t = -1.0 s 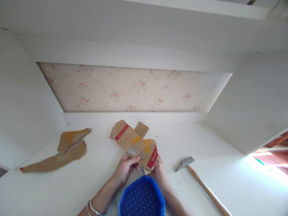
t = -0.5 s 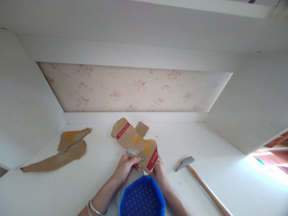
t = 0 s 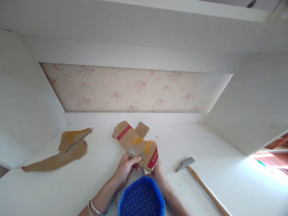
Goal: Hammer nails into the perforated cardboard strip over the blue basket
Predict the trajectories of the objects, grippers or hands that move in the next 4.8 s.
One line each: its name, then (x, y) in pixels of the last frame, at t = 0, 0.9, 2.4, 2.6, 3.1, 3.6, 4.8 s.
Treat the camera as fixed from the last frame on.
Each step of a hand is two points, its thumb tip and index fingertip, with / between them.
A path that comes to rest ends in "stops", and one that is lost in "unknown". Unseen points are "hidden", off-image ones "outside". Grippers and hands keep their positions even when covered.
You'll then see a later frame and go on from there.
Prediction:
perforated cardboard strip with red bands: (137, 146) (138, 144) (122, 138) (115, 139) (128, 141) (137, 145) (132, 142)
left hand: (142, 157)/(141, 157) (144, 159)/(144, 159) (136, 151)/(136, 157) (133, 148)/(134, 152) (139, 152)/(139, 154) (144, 156)/(144, 156) (146, 156)/(147, 161)
right hand: (145, 165)/(140, 159) (146, 162)/(144, 164) (154, 156)/(152, 157) (155, 152)/(154, 153) (153, 158)/(148, 151) (148, 162)/(145, 163) (150, 158)/(149, 152)

